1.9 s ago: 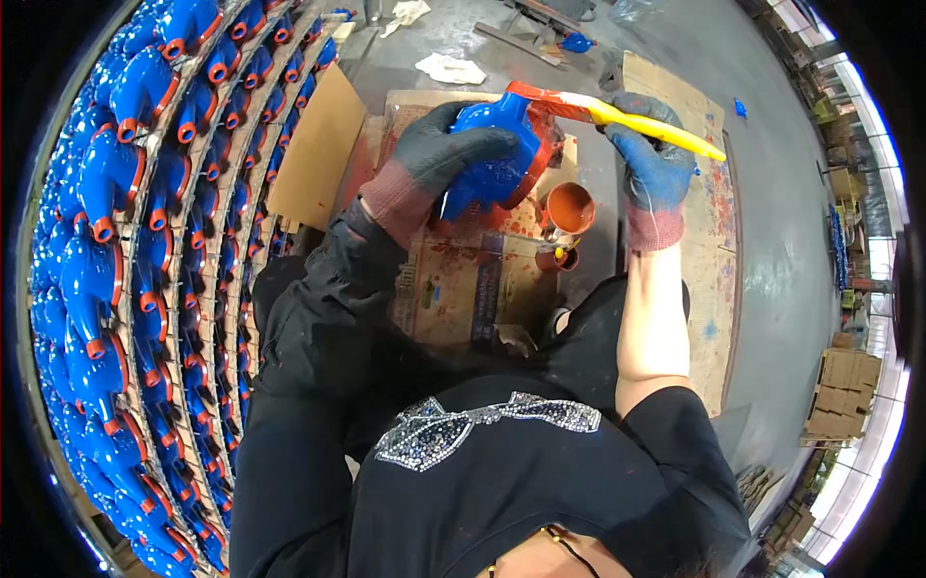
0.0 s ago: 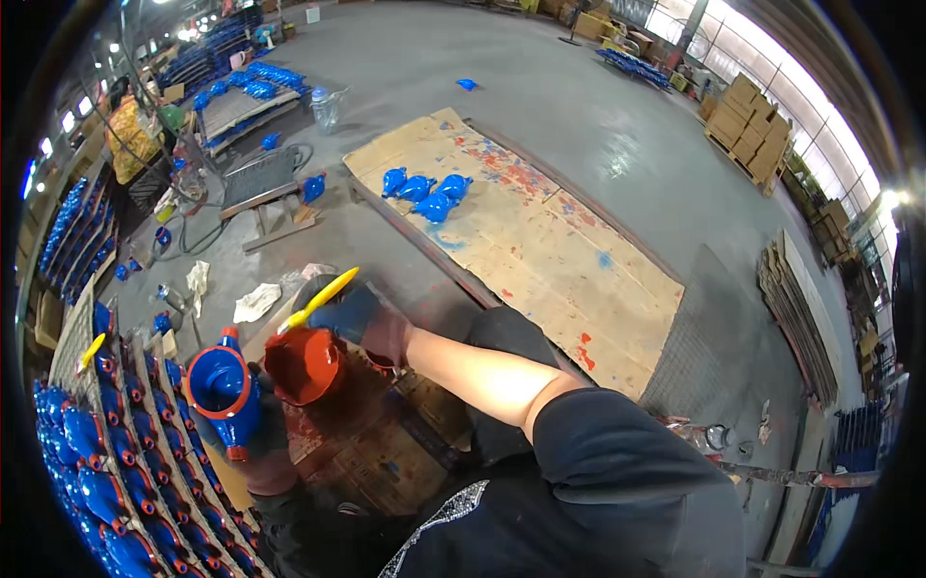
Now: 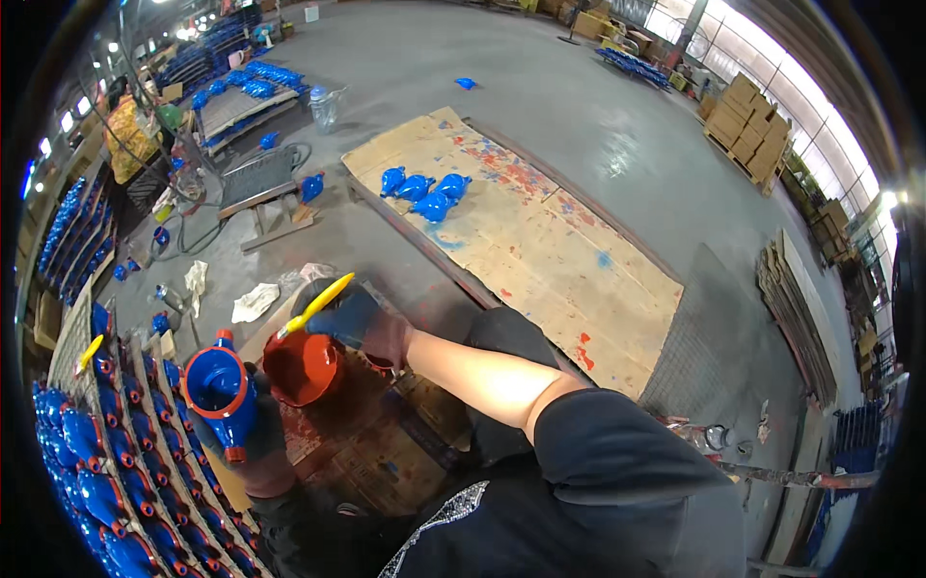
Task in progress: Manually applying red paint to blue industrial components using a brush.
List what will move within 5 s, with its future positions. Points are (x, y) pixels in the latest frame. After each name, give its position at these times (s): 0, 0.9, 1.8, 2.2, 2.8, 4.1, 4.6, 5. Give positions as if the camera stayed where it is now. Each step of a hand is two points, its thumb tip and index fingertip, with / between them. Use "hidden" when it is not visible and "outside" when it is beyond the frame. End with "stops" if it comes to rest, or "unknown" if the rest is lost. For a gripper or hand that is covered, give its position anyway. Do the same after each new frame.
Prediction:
yellow-handled paintbrush: (314, 306) (334, 355) (327, 305) (313, 307) (361, 255) (418, 206) (468, 217) (380, 239)
blue metal valve housing: (220, 390) (205, 327) (39, 340) (57, 383) (55, 371) stops
blue metal valve housing: (433, 208) (433, 208) (433, 208) (433, 208) (433, 208) (449, 202) (453, 247) (349, 349)
left hand: (190, 415)/(214, 364) (216, 339)/(189, 305) (56, 351)/(38, 337) (45, 377)/(42, 378) (231, 253)/(233, 226) (202, 357)/(208, 348) (226, 402)/(231, 389) (291, 356)/(302, 334)
right hand: (311, 326)/(303, 316) (337, 361)/(318, 351) (336, 323)/(315, 303) (322, 323)/(301, 305) (360, 273)/(349, 271) (417, 217)/(416, 208) (461, 232)/(455, 220) (372, 290)/(349, 248)

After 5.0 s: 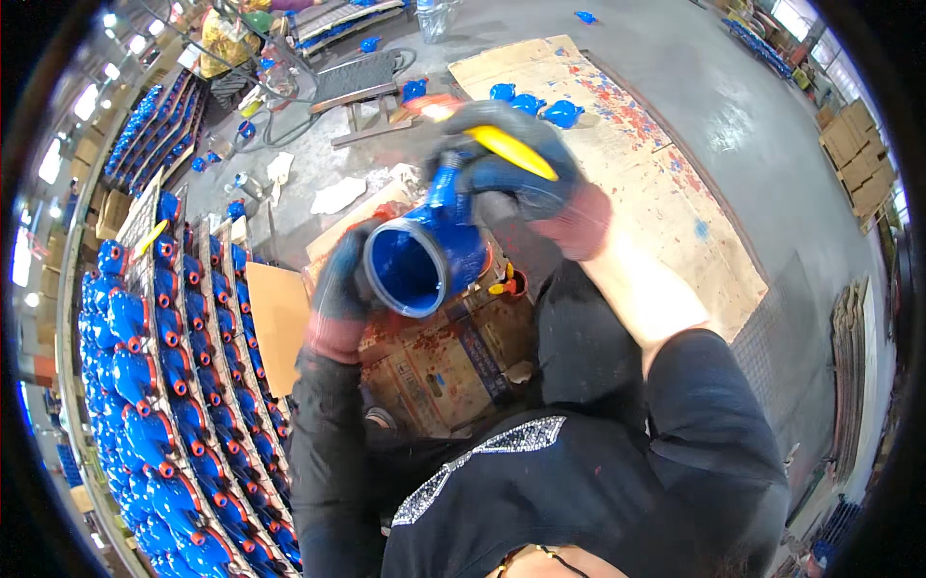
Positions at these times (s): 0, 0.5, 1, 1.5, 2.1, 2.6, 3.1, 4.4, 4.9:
yellow-handled paintbrush: (485, 136) (369, 224) (390, 253) (373, 187) (385, 176) (380, 197) (384, 187) (411, 167) (402, 191)
blue metal valve housing: (427, 249) (260, 267) (235, 264) (280, 245) (363, 236) (316, 252) (322, 254) (367, 269) (349, 272)
left hand: (363, 246)/(380, 226) (192, 293)/(216, 240) (189, 313)/(205, 266) (292, 264)/(257, 244) (366, 272)/(332, 231) (279, 267)/(290, 236) (245, 285)/(293, 241) (311, 271)/(341, 242) (283, 293)/(316, 248)
right hand: (466, 188)/(449, 139) (363, 239)/(358, 229) (393, 269)/(389, 260) (375, 206)/(367, 185) (373, 199)/(371, 167) (379, 213)/(376, 184) (407, 190)/(401, 164) (423, 182)/(414, 156) (403, 204)/(395, 186)

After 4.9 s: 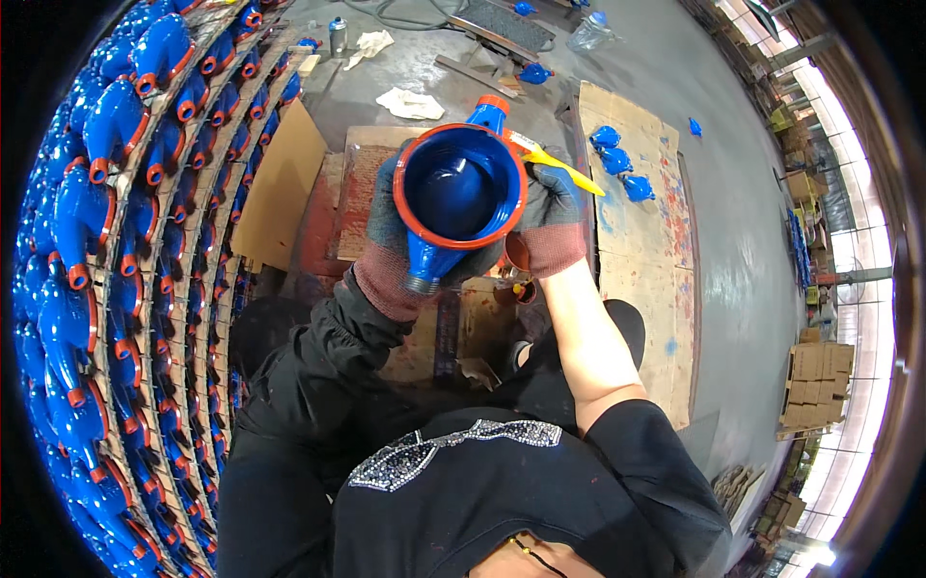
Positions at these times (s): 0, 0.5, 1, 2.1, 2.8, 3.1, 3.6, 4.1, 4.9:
yellow-handled paintbrush: (547, 160) (542, 157) (535, 154) (581, 160) (587, 144) (573, 177) (576, 212) (584, 202) (589, 210)
blue metal valve housing: (459, 191) (432, 139) (437, 170) (477, 205) (456, 180) (460, 183) (435, 143) (432, 132) (427, 127)
left hand: (421, 162)/(475, 146) (361, 115)/(436, 108) (459, 194)/(412, 142) (444, 150)/(487, 157) (396, 138)/(476, 141) (408, 140)/(487, 151) (378, 114)/(460, 122) (366, 103)/(443, 101) (349, 99)/(414, 80)
right hand: (540, 171)/(542, 151) (454, 205)/(446, 191) (516, 165)/(514, 155) (589, 182)/(596, 155) (600, 164)/(602, 134) (566, 196)/(589, 180) (562, 225)/(588, 231) (565, 211)/(588, 217) (566, 219)/(590, 218)

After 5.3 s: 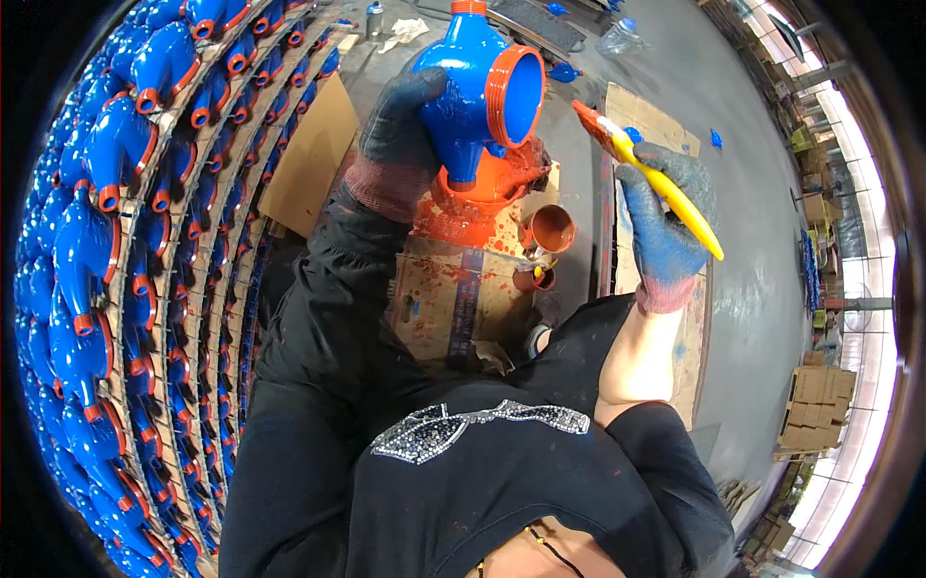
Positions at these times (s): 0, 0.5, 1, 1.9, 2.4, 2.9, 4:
yellow-handled paintbrush: (639, 165) (610, 151) (581, 160) (558, 225) (542, 284) (637, 261) (531, 263)
blue metal valve housing: (475, 95) (497, 111) (487, 119) (444, 99) (437, 102) (444, 99) (415, 64)
left hand: (432, 72)/(481, 47) (451, 96)/(478, 47) (459, 103)/(484, 65) (384, 69)/(453, 51) (369, 72)/(448, 49) (378, 61)/(448, 45) (355, 59)/(425, 49)
right hand: (620, 175)/(636, 161) (589, 160)/(589, 138) (549, 157)/(559, 140) (511, 246)/(522, 223) (482, 355)/(481, 340) (592, 279)/(607, 257) (524, 281)/(507, 259)

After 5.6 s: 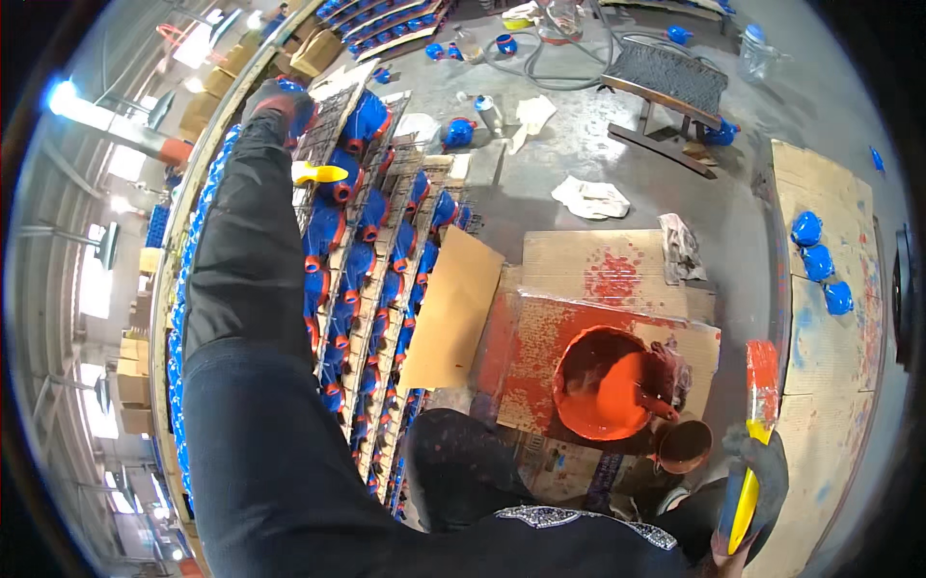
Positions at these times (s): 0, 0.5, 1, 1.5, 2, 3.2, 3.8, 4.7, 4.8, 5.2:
yellow-handled paintbrush: (757, 441) (781, 433) (838, 399) (831, 310) (828, 275) (787, 556) (627, 365) (705, 560) outside outside
blue metal valve housing: (294, 110) (274, 119) stops
blue metal valve housing: (838, 298) (838, 298) (838, 298) (838, 298) (840, 298) outside (362, 561) (522, 540) (552, 563) (581, 549)
left hand: (322, 101)/(310, 94) (378, 56)/(376, 47) (625, 406)/(666, 348) (681, 419)/(684, 375) (474, 413)/(468, 383) (643, 522)/(674, 482) (287, 480)/(359, 473) (565, 506)/(488, 465) (579, 509)/(533, 524) (599, 505)/(583, 523)
right hand: (731, 449)/(741, 442) (754, 447)/(760, 432) (810, 409)/(824, 397) (821, 320)/(825, 303) (822, 282)/(824, 268) (753, 568)/(772, 559) (602, 384)/(611, 370) (685, 561)/(719, 554) outside outside

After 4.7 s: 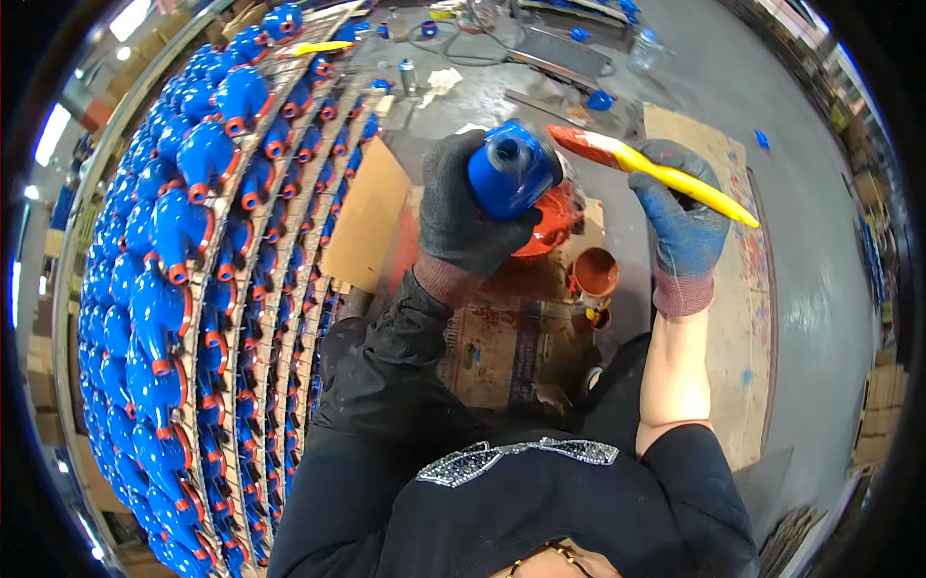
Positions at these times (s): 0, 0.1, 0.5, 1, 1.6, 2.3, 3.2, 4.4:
yellow-handled paintbrush: (644, 166) (658, 170) (660, 185) (635, 198) (623, 176) (619, 183) (590, 184) (603, 182)
blue metal valve housing: (512, 171) (540, 191) (554, 195) (502, 187) (488, 191) (524, 208) (498, 214) (529, 224)
left hand: (527, 204)/(474, 136) (536, 220)/(518, 147) (549, 229)/(548, 163) (453, 157)/(510, 154) (430, 167)/(512, 168) (529, 237)/(511, 178) (508, 212)/(517, 182) (532, 255)/(520, 196)
right hand: (632, 177)/(647, 153) (643, 182)/(659, 157) (640, 195)/(651, 168) (625, 214)/(644, 193) (632, 191)/(638, 170) (607, 194)/(613, 169) (587, 191)/(586, 172) (603, 196)/(603, 173)

